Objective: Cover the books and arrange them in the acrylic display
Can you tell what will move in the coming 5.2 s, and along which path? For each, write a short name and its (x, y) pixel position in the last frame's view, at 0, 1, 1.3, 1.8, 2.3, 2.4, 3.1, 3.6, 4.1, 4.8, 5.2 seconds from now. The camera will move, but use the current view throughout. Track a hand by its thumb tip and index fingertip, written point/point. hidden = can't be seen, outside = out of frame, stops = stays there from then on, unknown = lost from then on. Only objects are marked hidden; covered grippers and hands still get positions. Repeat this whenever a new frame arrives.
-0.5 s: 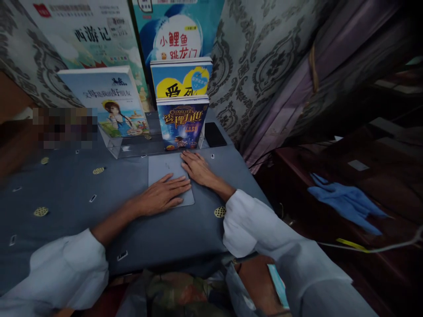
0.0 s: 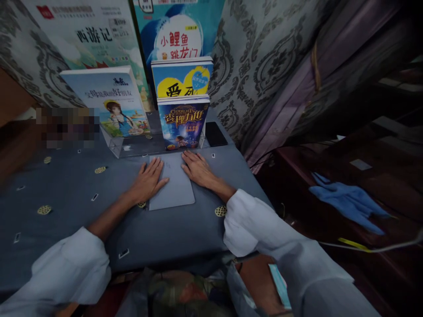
gray softcover notebook: (171, 180) (171, 180) (171, 180) (171, 180) (171, 180) (171, 180) (169, 183) (168, 186) (148, 171) (146, 170) (111, 103)
left hand: (167, 178)/(164, 162) (160, 175)/(161, 169) (152, 167)/(156, 161) (152, 168)/(156, 161) (155, 172)/(158, 166) (156, 173)/(159, 168) (152, 160)/(150, 156) (145, 154)/(156, 157) (119, 168)/(133, 146) (134, 187)/(124, 153) (87, 105)/(48, 68)
right hand: (182, 166)/(181, 155) (169, 165)/(163, 157) (177, 173)/(172, 164) (155, 213)/(143, 205) (177, 203)/(172, 184) (179, 191)/(176, 174) (173, 184)/(174, 167) (167, 180)/(172, 166) (139, 185)/(149, 148) (153, 179)/(147, 142) (116, 116)/(110, 51)

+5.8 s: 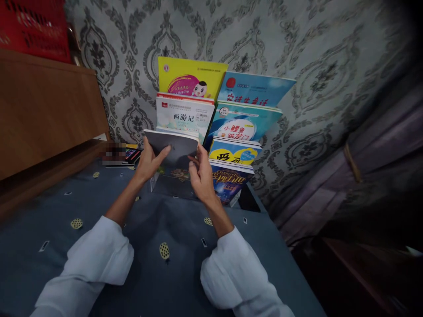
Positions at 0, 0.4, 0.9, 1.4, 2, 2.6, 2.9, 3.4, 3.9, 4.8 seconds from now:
red and black glossy magazine: (123, 155) (123, 155) (123, 155) (123, 155) (123, 155) (121, 155) (125, 154) (123, 154) (121, 165) (113, 198)
left hand: (169, 147)/(154, 129) (166, 152)/(156, 141) (162, 153)/(157, 143) (160, 153)/(158, 144) (161, 150)/(155, 139) (133, 165)/(126, 155) (138, 164)/(133, 155) (129, 165)/(129, 161) (116, 178)/(124, 171) (111, 203)/(116, 190)
right hand: (191, 161)/(196, 135) (190, 164)/(194, 143) (187, 166)/(191, 150) (187, 166)/(190, 152) (189, 164)/(193, 148) (150, 227)/(143, 219) (150, 228)/(147, 227) stops

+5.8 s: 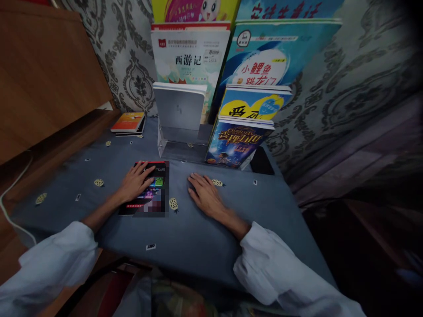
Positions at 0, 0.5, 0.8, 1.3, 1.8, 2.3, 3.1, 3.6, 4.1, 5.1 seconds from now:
red and black glossy magazine: (145, 188) (179, 192) (201, 200) (211, 204) (219, 207) stops
left hand: (152, 177)/(154, 167) (184, 184)/(185, 172) (206, 190)/(207, 177) (200, 187)/(209, 180) (202, 187)/(206, 179) (210, 191)/(210, 181) (207, 190)/(211, 181) (207, 190)/(211, 181) (211, 190)/(217, 181) (237, 238)/(252, 231)
right hand: (190, 189)/(186, 179) (210, 188)/(204, 179) (222, 187)/(216, 178) (219, 192)/(213, 182) (222, 191)/(215, 183) (219, 193)/(211, 185) (219, 193)/(218, 180) (239, 187)/(230, 178) (250, 181)/(238, 170) (246, 183)/(235, 173)

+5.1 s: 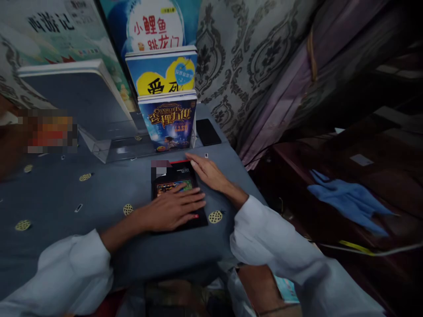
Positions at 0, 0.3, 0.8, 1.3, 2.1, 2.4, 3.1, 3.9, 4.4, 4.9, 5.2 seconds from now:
red and black glossy magazine: (178, 194) (178, 194) (178, 194) (178, 194) (178, 194) (178, 194) (178, 194) (177, 235) (181, 251) (176, 176) (176, 187)
left hand: (194, 217)/(207, 204) (194, 236)/(211, 225) (190, 221)/(199, 202) (158, 173)/(170, 164) (158, 173)/(168, 163) (158, 173)/(168, 164) (157, 175)/(169, 164) (161, 200)/(177, 189) (161, 208)/(176, 197) (151, 187)/(161, 178) (140, 182)/(148, 176)
right hand: (191, 162)/(183, 155) (191, 162)/(182, 156) (189, 167)/(181, 158) (182, 173)/(177, 164) (153, 251)/(139, 229) (172, 255)/(158, 225) (180, 188)/(175, 170) (211, 272)/(192, 220) (211, 252)/(192, 236) (195, 181)/(194, 174) (192, 180)/(192, 171)

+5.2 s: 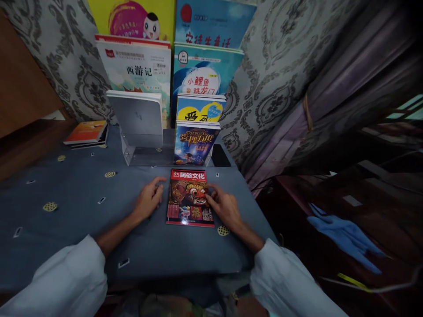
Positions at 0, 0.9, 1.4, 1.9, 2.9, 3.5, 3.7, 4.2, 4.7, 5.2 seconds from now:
left hand: (163, 185)/(168, 182) (177, 185)/(179, 179) (174, 183)/(178, 176) (175, 182)/(177, 176) (197, 186)/(203, 177) (206, 203)/(214, 198) (208, 215)/(219, 210) (203, 213)/(214, 205) (177, 165)/(180, 158) (176, 166)/(179, 159)
right hand: (206, 193)/(205, 185) (206, 191)/(200, 186) (179, 184)/(174, 173) (205, 176)/(197, 169) (206, 171)/(198, 167) (204, 173)/(197, 168) (204, 175)/(197, 168) (203, 176)/(197, 168) (186, 184)/(182, 174) (162, 221)/(155, 206)

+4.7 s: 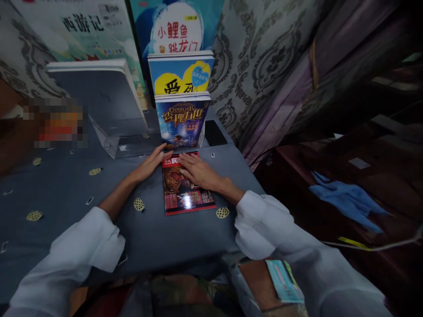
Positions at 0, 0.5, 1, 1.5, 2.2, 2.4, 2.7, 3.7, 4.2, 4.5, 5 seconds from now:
red and black glossy magazine: (186, 182) (186, 182) (186, 182) (186, 182) (186, 182) (186, 182) (186, 182) (181, 191) (180, 197) (172, 181) (169, 188)
left hand: (165, 152)/(169, 143) (164, 153)/(168, 144) (169, 158)/(173, 149) (173, 164)/(175, 152) (166, 163)/(168, 154) (166, 164)/(167, 154) (167, 162)/(165, 151) (156, 150)/(175, 153) (160, 150)/(176, 150) (154, 172)/(172, 149) (156, 195)/(153, 165)
right hand: (179, 170)/(174, 161) (157, 214)/(148, 199) (179, 241)/(166, 213) (185, 192)/(178, 175) (189, 164)/(187, 153) (190, 164)/(189, 154) (188, 164)/(188, 154) (185, 166)/(183, 152) (184, 172)/(173, 155) (182, 183)/(183, 136) (179, 191)/(198, 148)

